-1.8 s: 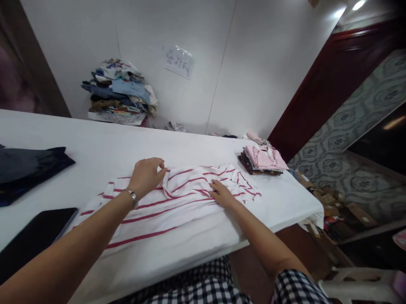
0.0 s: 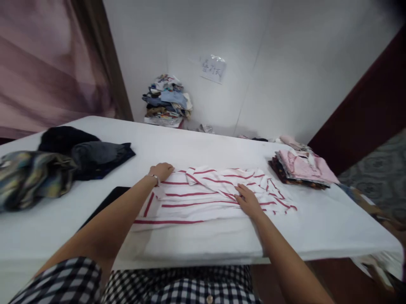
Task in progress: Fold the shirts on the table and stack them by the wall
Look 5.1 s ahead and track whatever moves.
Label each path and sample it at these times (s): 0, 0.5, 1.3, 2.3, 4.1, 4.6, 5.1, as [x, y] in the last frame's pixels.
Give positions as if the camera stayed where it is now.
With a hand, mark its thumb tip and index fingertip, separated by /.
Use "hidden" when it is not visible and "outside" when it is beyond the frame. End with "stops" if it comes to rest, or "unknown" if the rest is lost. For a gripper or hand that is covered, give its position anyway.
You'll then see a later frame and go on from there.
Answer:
left hand: [174, 169]/[173, 170] [163, 163]/[162, 164] [200, 161]/[200, 160] [209, 195]/[209, 200] unknown
right hand: [235, 196]/[234, 188] [236, 196]/[234, 188] [235, 195]/[232, 186] [257, 175]/[250, 164] [245, 173]/[249, 181] [254, 184]/[255, 188] [255, 179]/[255, 180]

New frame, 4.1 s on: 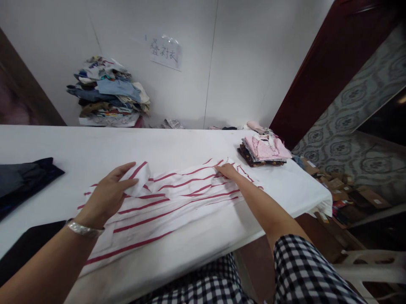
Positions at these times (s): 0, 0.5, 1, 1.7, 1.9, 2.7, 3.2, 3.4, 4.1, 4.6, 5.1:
white shirt with red stripes: [174, 201] [175, 203] [168, 204] [171, 206] [173, 204] [175, 204] [179, 201] [182, 199] [191, 199] [195, 197] [207, 193]
right hand: [216, 167]/[220, 174] [225, 176]/[226, 180] [226, 170]/[227, 172] [229, 169]/[229, 170] unknown

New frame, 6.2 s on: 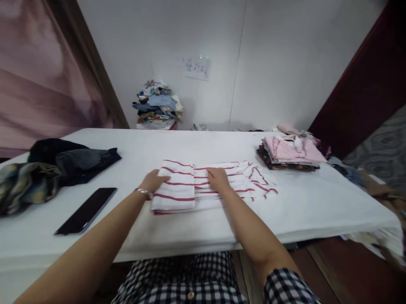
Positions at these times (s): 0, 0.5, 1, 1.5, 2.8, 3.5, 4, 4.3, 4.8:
white shirt with red stripes: [206, 186] [175, 189] [182, 187] [190, 185] [201, 185] [202, 185] [204, 187] [204, 187] [205, 175]
right hand: [210, 173]/[206, 178] [214, 173]/[210, 169] [172, 200]/[170, 191] [196, 170]/[189, 170] [207, 197]/[213, 180] [211, 186]/[213, 180] [225, 208]/[227, 207] [216, 198]/[213, 199] [220, 177]/[222, 178]

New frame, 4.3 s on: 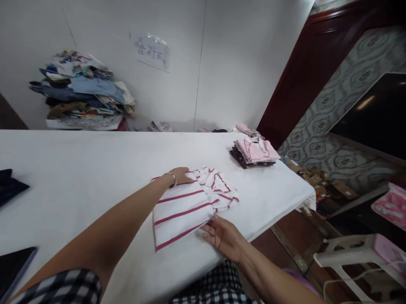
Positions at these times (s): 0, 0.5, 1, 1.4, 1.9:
white shirt with red stripes: [190, 203] [193, 189] [187, 202] [185, 215] [184, 215]
left hand: [193, 180]/[189, 171] [190, 159]/[188, 149] [155, 222]/[156, 196] [150, 217]/[144, 206] [151, 227]/[150, 214]
right hand: [212, 213]/[207, 214] [215, 190]/[214, 190] [217, 211]/[211, 208] [220, 214]/[215, 200] [214, 213]/[214, 196]

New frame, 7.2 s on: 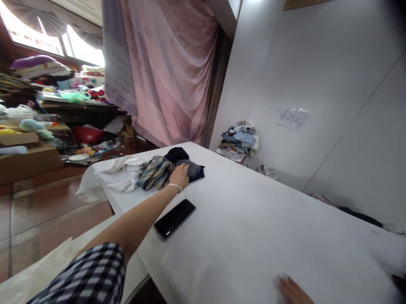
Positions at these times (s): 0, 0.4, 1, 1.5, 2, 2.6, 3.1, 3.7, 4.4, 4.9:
gray shirt: [189, 169] [189, 168] [235, 213] [272, 261] [279, 266] [270, 231] [285, 236] [284, 249] [279, 253] [271, 252]
left hand: [187, 177]/[189, 166] [185, 165]/[187, 161] [268, 229]/[280, 234] [267, 272]/[271, 251] [263, 264]/[257, 262] [287, 156]/[287, 158] [328, 151]/[327, 159] [273, 275]/[279, 262] [226, 259]/[218, 256] [230, 259]/[227, 255]

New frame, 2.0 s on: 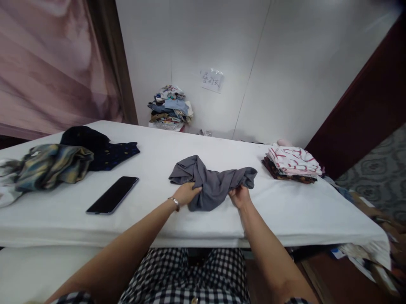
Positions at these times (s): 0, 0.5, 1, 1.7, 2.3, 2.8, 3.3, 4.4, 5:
gray shirt: [211, 182] [198, 162] [212, 164] [213, 172] [211, 175] [206, 178] [207, 179] [221, 181] [220, 182]
left hand: [201, 185]/[198, 187] [189, 101]/[191, 104] [222, 99]/[224, 105] [208, 187]/[212, 180] [176, 198]/[171, 201] [180, 196]/[179, 197] [178, 195]/[177, 198] unknown
right hand: [238, 176]/[233, 174] [236, 180]/[233, 177] [241, 179]/[237, 177] [251, 174]/[241, 171] [243, 185]/[245, 181] [234, 174]/[235, 169] [213, 142]/[210, 146] [259, 178]/[258, 180] [254, 193]/[262, 186]

